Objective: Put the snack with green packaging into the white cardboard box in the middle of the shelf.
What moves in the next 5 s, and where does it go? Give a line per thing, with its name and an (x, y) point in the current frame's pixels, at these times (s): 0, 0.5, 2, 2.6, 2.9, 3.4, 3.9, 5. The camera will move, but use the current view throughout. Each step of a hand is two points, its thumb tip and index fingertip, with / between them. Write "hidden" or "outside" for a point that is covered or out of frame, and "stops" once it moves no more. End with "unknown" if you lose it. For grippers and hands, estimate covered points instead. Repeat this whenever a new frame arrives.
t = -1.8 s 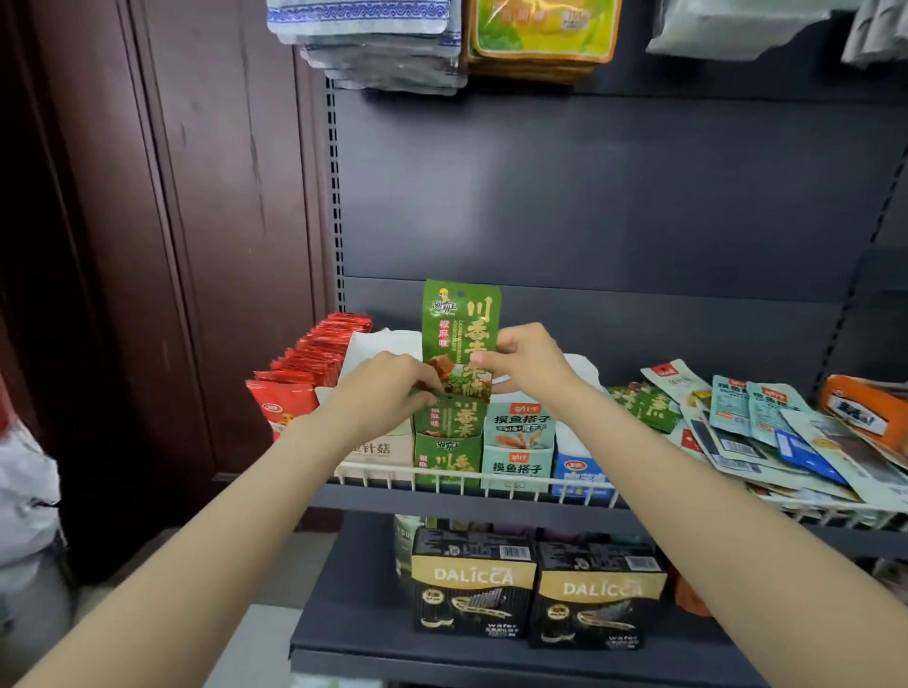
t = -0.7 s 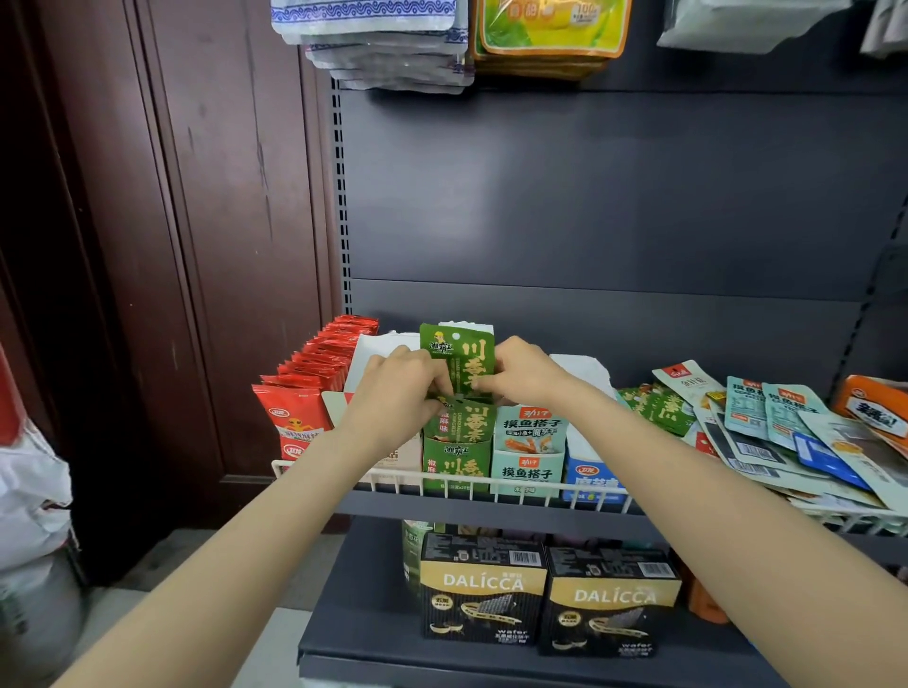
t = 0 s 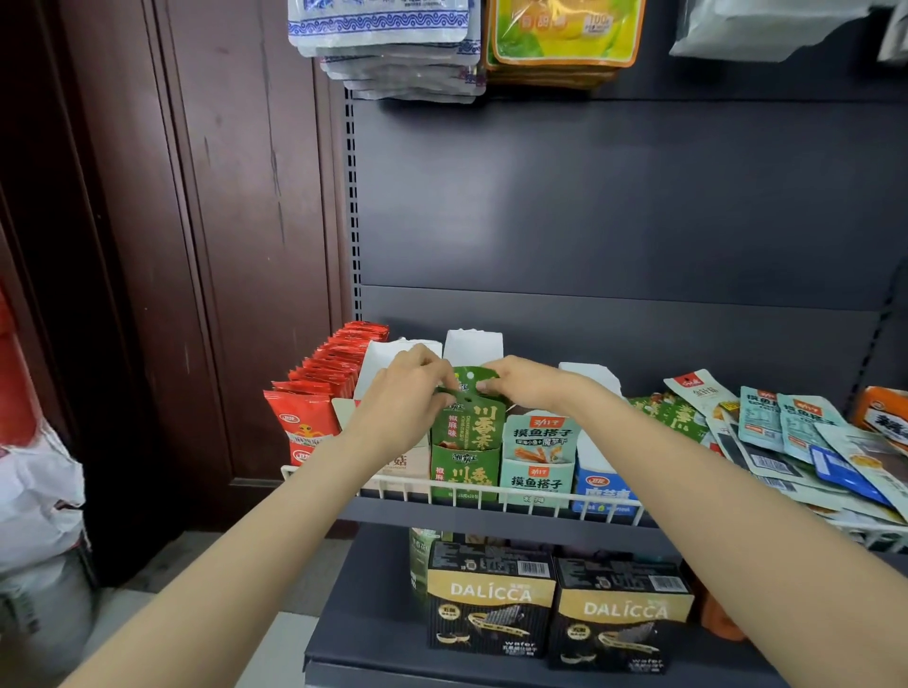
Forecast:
light blue snack packet: hidden hidden (618, 415) (653, 356) (579, 365) (552, 409) (543, 429) (517, 459)
left hand: (450, 390)/(453, 387) (453, 389)/(455, 382) (662, 442)/(669, 439) (674, 339)/(646, 365) (566, 409)/(558, 381) (539, 412)/(529, 391) (539, 414)/(533, 402) (660, 441)/(651, 439)
right hand: (472, 384)/(476, 400) (482, 399)/(475, 415) (712, 454)/(718, 435) (688, 370)/(664, 344) (603, 376)/(598, 367) (573, 423)/(563, 425) (564, 443)/(561, 449) (704, 478)/(712, 409)

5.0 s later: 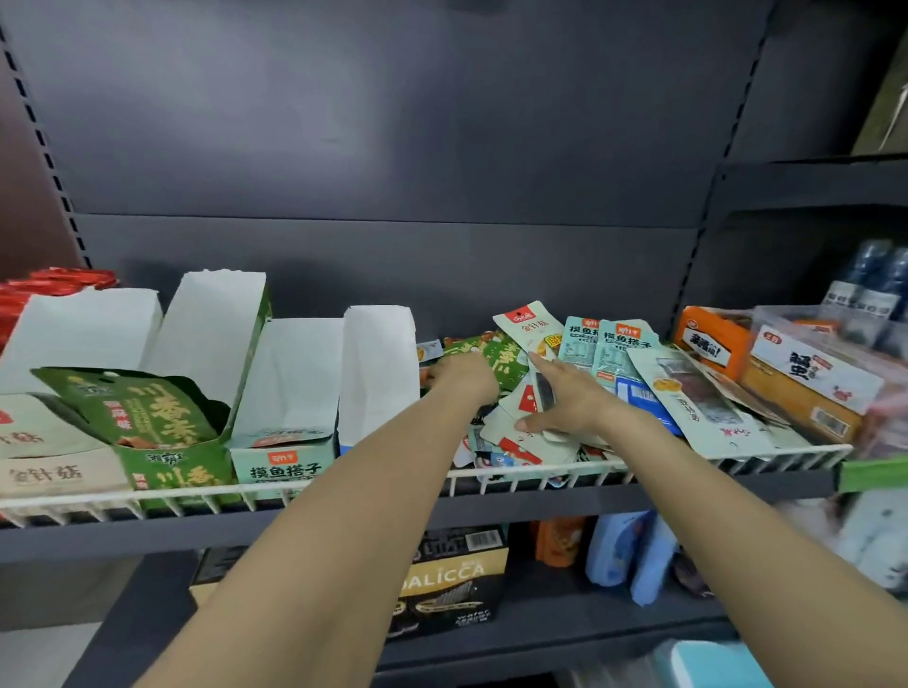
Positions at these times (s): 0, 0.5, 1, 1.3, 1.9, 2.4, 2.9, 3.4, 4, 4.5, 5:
green snack packet: (494, 357) (504, 348) (433, 321) (299, 260) (200, 249) (200, 248) (163, 336) hidden hidden hidden hidden
green snack packet: hidden hidden hidden hidden hidden hidden hidden hidden (503, 365) (474, 341) (499, 295)
left hand: (469, 390)/(466, 388) (461, 344)/(464, 331) (412, 254)/(415, 248) (185, 295)/(169, 259) (82, 320)/(113, 279) (116, 403)/(128, 389) (97, 393)/(144, 377) (154, 346)/(170, 328) (479, 369)/(478, 357) (498, 363)/(479, 367) (463, 272)/(467, 275)
right hand: (513, 426)/(529, 347) (511, 422)/(524, 336) (433, 319)/(452, 328) (310, 282)/(307, 261) (97, 269)/(209, 236) (191, 277)/(174, 273) (167, 338)/(170, 347) (271, 327)/(244, 335) (538, 375)/(535, 350) (524, 364)/(526, 337) (523, 309)/(505, 252)

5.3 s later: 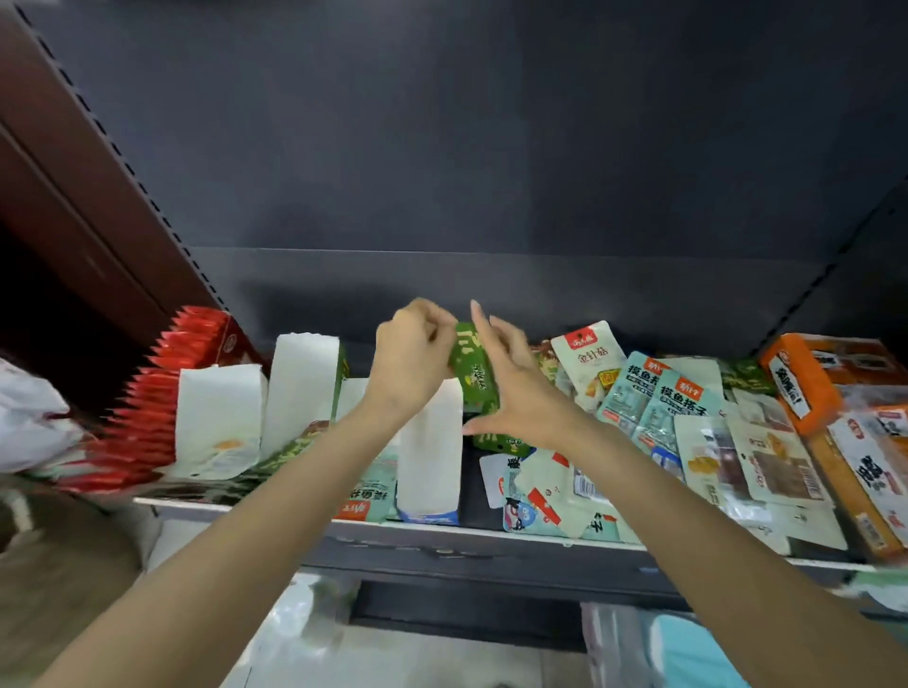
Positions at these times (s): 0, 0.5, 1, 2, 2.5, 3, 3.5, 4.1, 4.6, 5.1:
green snack packet: (472, 369) (313, 381) (287, 417) (299, 441) (299, 441) (299, 441) (299, 441) hidden hidden hidden
green snack packet: hidden (516, 378) (516, 378) (516, 378) (517, 377) (495, 348) (287, 382) (287, 425) (295, 430) (304, 436)
green snack packet: hidden hidden hidden hidden hidden hidden (508, 381) (508, 381) (508, 381) (549, 385)
left hand: (440, 323)/(452, 326) (259, 380)/(267, 373) (234, 418)/(220, 430) (491, 397)/(495, 393) (541, 412)/(527, 417) (464, 323)/(479, 342) (250, 373)/(249, 363) (249, 418)/(260, 413) (360, 404)/(367, 409) (533, 388)/(531, 384)
right hand: (462, 421)/(471, 301) (298, 387)/(298, 381) (270, 419)/(282, 410) (525, 417)/(543, 377) (562, 433)/(571, 379) (516, 365)/(509, 342) (282, 383)/(293, 386) (295, 429)/(293, 415) (391, 409)/(382, 389) (551, 405)/(552, 378)

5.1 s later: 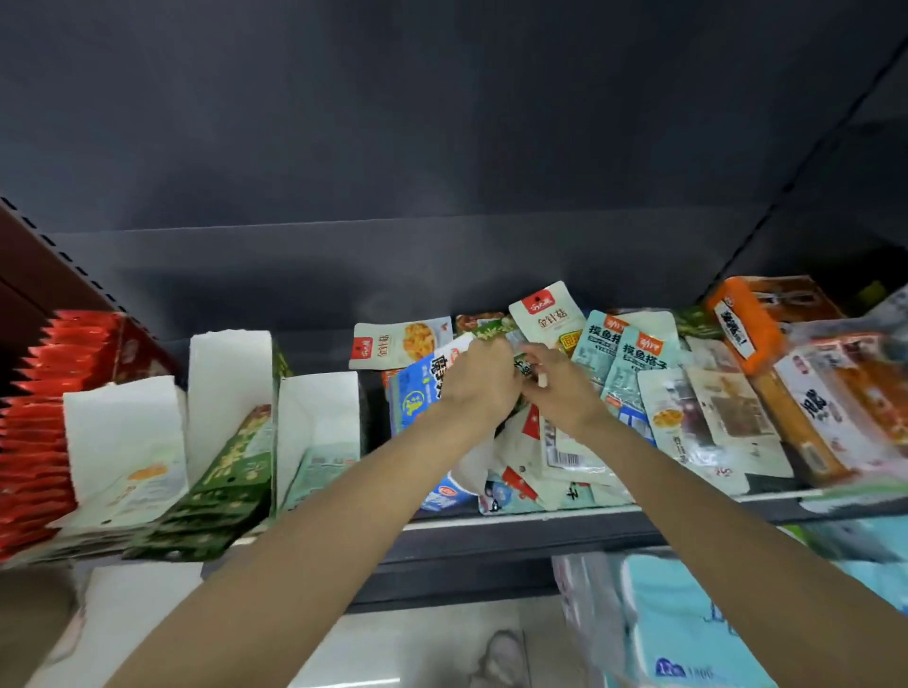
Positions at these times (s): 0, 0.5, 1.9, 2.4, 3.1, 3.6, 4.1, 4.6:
green snack packet: (514, 357) (479, 378) (404, 330) (222, 398) (245, 429) (240, 451) stops
green snack packet: hidden hidden hidden (469, 354) (469, 354) (469, 354) (488, 354) (509, 343)
left hand: (499, 364)/(495, 359) (447, 367)/(453, 339) (381, 299)/(370, 296) (154, 377)/(150, 373) (194, 446)/(212, 437) (430, 389)/(447, 361) (470, 399)/(486, 364) (470, 347)/(487, 323)
right hand: (518, 378)/(515, 349) (468, 392)/(454, 358) (411, 356)/(409, 362) (197, 430)/(215, 424) (228, 439)/(218, 421) (472, 382)/(452, 362) (536, 400)/(534, 341) (511, 357)/(508, 327)

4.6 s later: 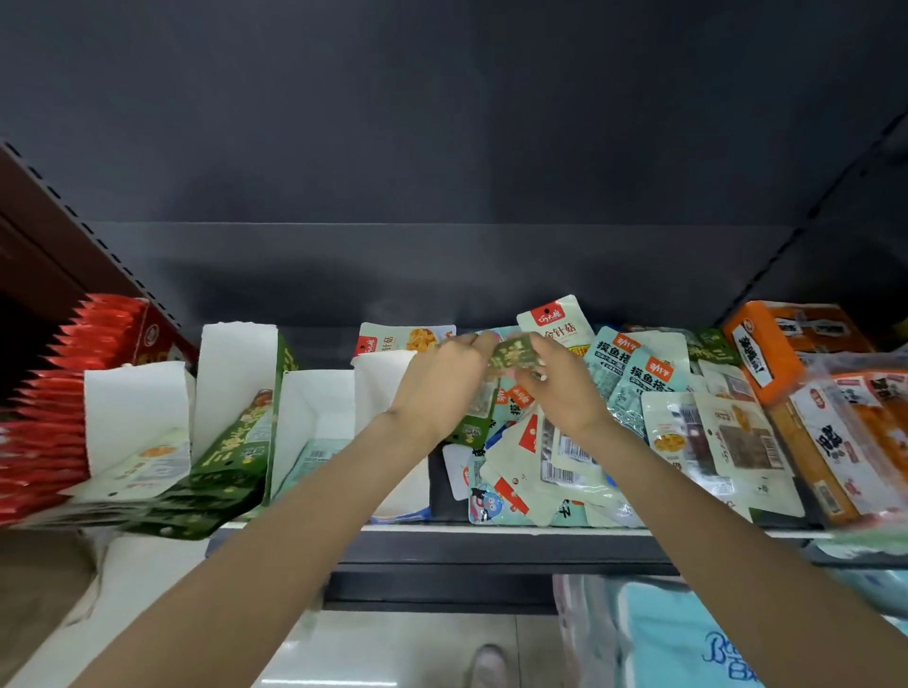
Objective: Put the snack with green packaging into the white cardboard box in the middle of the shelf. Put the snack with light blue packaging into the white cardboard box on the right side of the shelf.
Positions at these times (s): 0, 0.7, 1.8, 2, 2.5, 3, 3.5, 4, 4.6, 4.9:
green snack packet: (508, 355) (202, 374) (241, 432) (241, 432) (241, 432) (241, 432) (241, 432) hidden hidden hidden
green snack packet: hidden (473, 385) (473, 385) (473, 385) (490, 374) (434, 346) (215, 362) (238, 416) (239, 426) (239, 426)
left hand: (467, 355)/(486, 333) (147, 352)/(140, 358) (410, 390)/(430, 375) (497, 420)/(486, 384) (482, 415)/(486, 401) (414, 337)/(403, 292) (148, 382)/(125, 394) (184, 432)/(204, 410) (372, 392)/(391, 379) (522, 416)/(513, 368)
right hand: (509, 368)/(509, 338) (209, 369)/(201, 362) (474, 400)/(462, 376) (513, 418)/(537, 366) (529, 424)/(543, 361) (449, 360)/(449, 358) (211, 394)/(208, 387) (216, 431)/(213, 408) (417, 395)/(407, 373) (553, 407)/(604, 353)

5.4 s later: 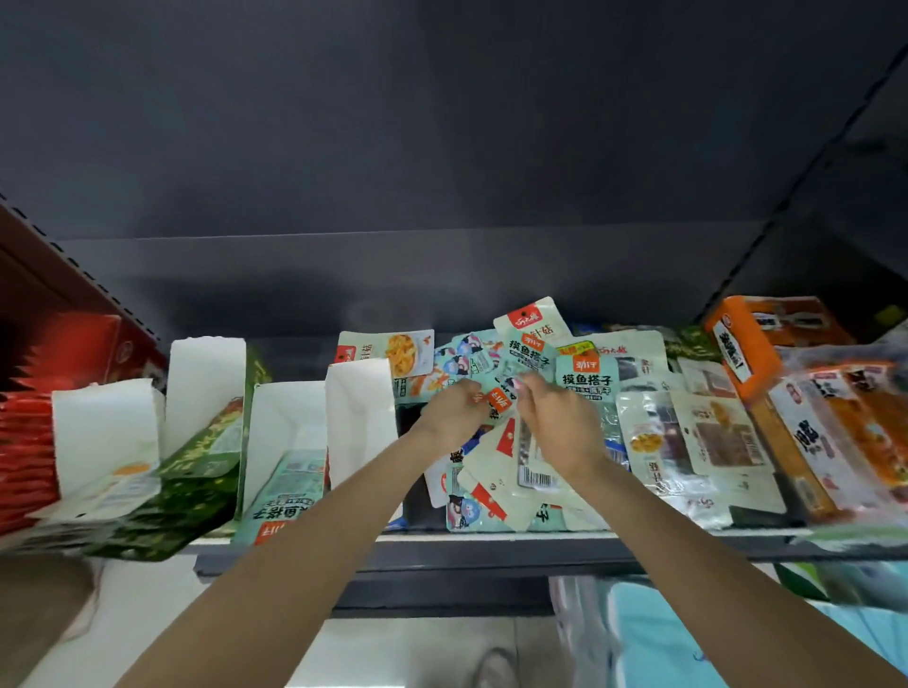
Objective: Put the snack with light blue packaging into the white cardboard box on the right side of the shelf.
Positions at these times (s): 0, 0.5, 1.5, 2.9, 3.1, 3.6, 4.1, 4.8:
light blue snack packet: (522, 366) (408, 339) (303, 506) (297, 481) (297, 481) (297, 481) hidden hidden
light blue snack packet: (589, 386) (589, 386) (589, 386) (478, 364) (374, 374) (235, 444) (254, 490) hidden
left hand: (486, 402)/(485, 399) (378, 345)/(369, 333) (265, 504)/(293, 490) (462, 358)/(459, 348) (358, 361)/(351, 358) (209, 427)/(217, 406) (277, 429)/(305, 420) (466, 381)/(424, 339)
right hand: (520, 381)/(522, 375) (425, 381)/(431, 358) (332, 487)/(309, 465) (482, 367)/(478, 344) (393, 368)/(383, 352) (285, 442)/(296, 463) (352, 423)/(328, 410) (502, 424)/(514, 344)

